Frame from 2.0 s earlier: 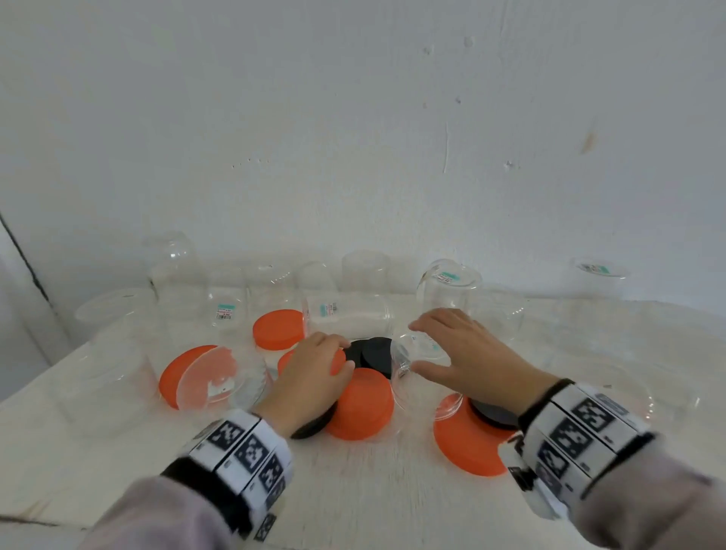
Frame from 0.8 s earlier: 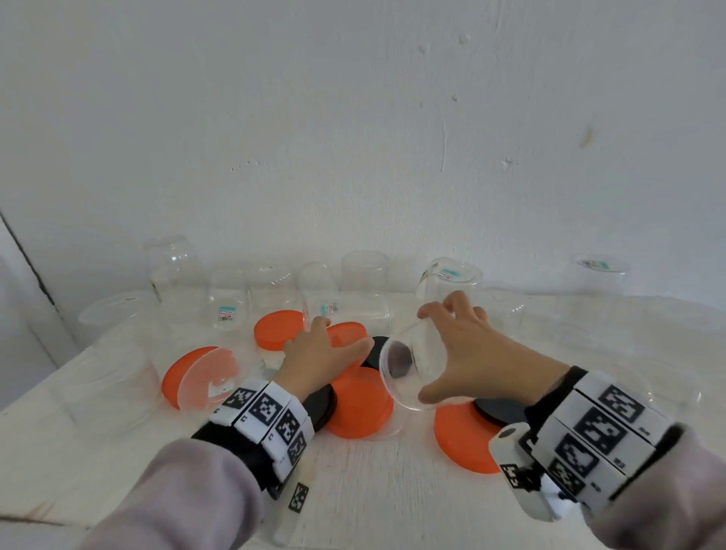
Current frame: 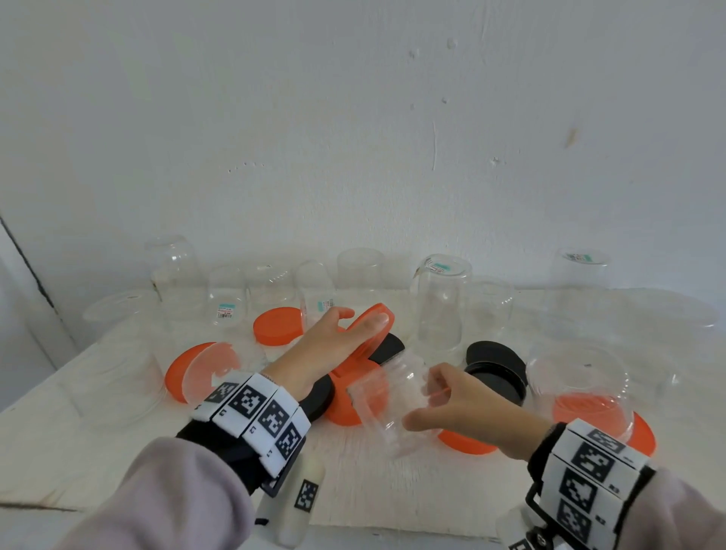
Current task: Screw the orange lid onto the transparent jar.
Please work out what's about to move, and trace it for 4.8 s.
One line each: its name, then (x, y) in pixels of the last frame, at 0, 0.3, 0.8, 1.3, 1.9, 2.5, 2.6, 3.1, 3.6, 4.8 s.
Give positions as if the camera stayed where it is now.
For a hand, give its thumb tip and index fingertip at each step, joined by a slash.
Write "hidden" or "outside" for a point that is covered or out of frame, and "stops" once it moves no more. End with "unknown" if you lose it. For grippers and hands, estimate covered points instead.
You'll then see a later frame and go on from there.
orange lid: (368, 332) (372, 343) (390, 369) (405, 381) (392, 383) (390, 385) (391, 385) stops
short wide transparent jar: (394, 405) (398, 412) (394, 421) (395, 436) (393, 434) (395, 433) stops
left hand: (384, 309)/(359, 307) (392, 324)/(365, 311) (414, 388)/(379, 330) (431, 414)/(394, 335) (390, 439)/(366, 350) (386, 434)/(389, 361) (389, 436)/(385, 360) stops
right hand: (400, 424)/(419, 387) (405, 453)/(408, 370) (401, 452)/(402, 369) (402, 452)/(398, 373) (400, 424)/(389, 334) (395, 425)/(351, 357) (392, 425)/(352, 355) (386, 425)/(355, 347) (382, 424)/(358, 349) (372, 413)/(354, 357)

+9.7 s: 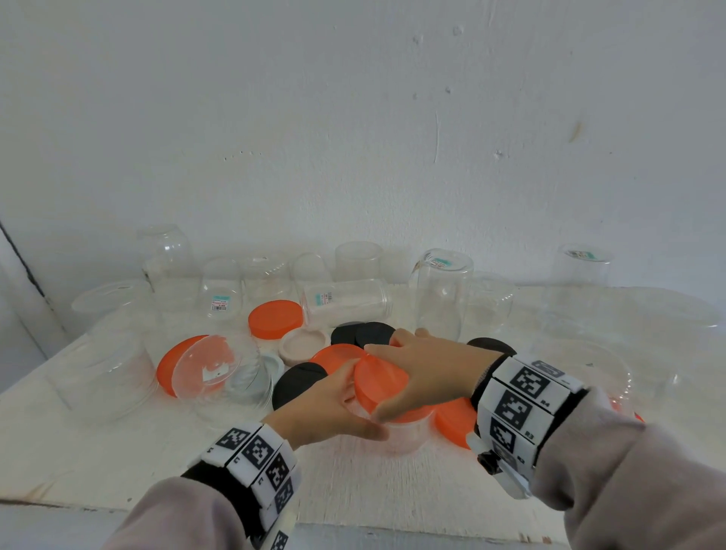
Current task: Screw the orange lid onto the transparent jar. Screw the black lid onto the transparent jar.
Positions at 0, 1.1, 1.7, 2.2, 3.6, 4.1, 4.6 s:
orange lid: (391, 386) (388, 378) (397, 379) (402, 341) (400, 232) (405, 243) (402, 260)
short wide transparent jar: (397, 434) (396, 434) (398, 431) (402, 392) (397, 262) (402, 273) (401, 284)
tall transparent jar with sticker: (442, 297) (442, 297) (442, 297) (437, 293) (529, 246) (520, 243) (521, 248)
left hand: (386, 438)/(379, 363) (391, 440)/(380, 362) (400, 436)/(374, 331) (406, 391)/(387, 297) (412, 255)/(374, 218) (417, 266)/(381, 231) (414, 270)/(379, 252)
right hand: (368, 417)/(359, 344) (359, 409)/(370, 341) (417, 272)/(435, 236) (421, 280)/(449, 244) (530, 249)/(548, 228) (527, 245)/(544, 244) (523, 264)/(538, 259)

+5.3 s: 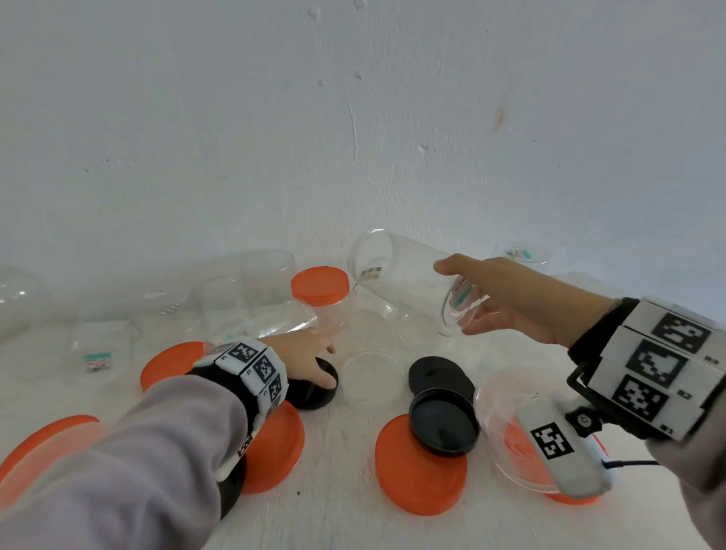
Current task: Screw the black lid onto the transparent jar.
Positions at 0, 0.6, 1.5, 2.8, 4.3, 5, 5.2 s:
tall transparent jar with sticker: (414, 280) (379, 328) (365, 360) (335, 396) (333, 404) stops
black lid: (313, 387) (319, 389) (294, 336) (333, 334) (322, 344) stops
left hand: (335, 381)/(334, 349) (332, 391)/(321, 358) (315, 317)/(307, 337) (346, 353)/(339, 316) (347, 404)/(326, 324) (350, 401)/(329, 336) (348, 400)/(325, 331)
right hand: (430, 269)/(444, 294) (392, 320)/(400, 344) (341, 421)/(380, 402) (310, 411)/(340, 330) (324, 382)/(293, 322) (285, 369)/(321, 323) (292, 375)/(312, 323)

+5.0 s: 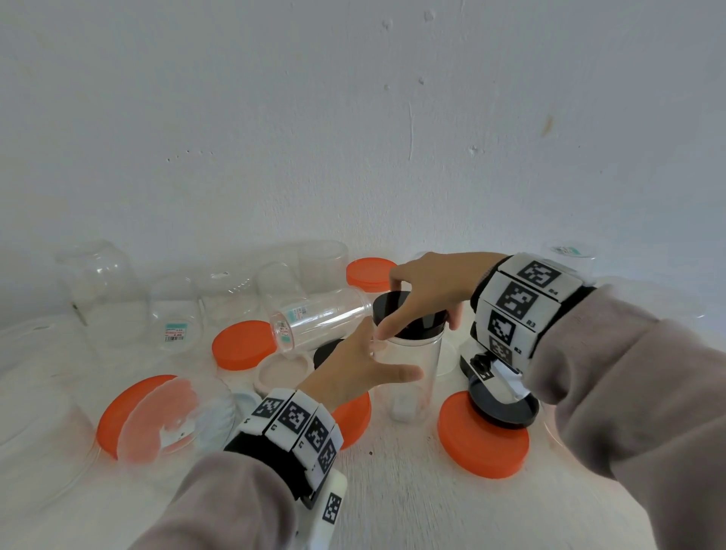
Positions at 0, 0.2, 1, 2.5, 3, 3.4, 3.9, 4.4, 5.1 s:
right hand: (374, 333)/(396, 299) (380, 338)/(388, 298) (392, 350)/(372, 301) (369, 329)/(401, 301) (389, 343)/(376, 299) (398, 345)/(371, 298) (431, 347)/(365, 314) (410, 351)/(366, 304) (406, 353)/(369, 306)

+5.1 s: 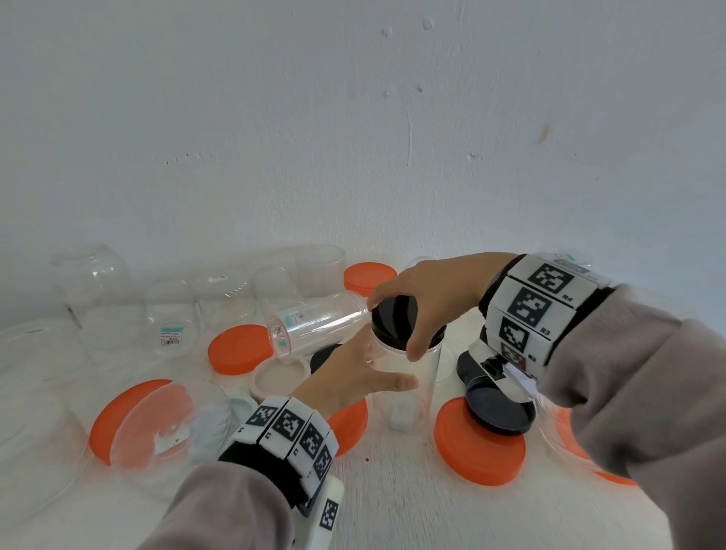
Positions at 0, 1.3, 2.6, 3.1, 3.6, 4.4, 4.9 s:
right hand: (403, 359)/(366, 311) (418, 360)/(363, 318) (413, 358)/(362, 313) (401, 360)/(362, 308) (382, 354)/(371, 309) (380, 351)/(375, 314) (390, 358)/(362, 312)

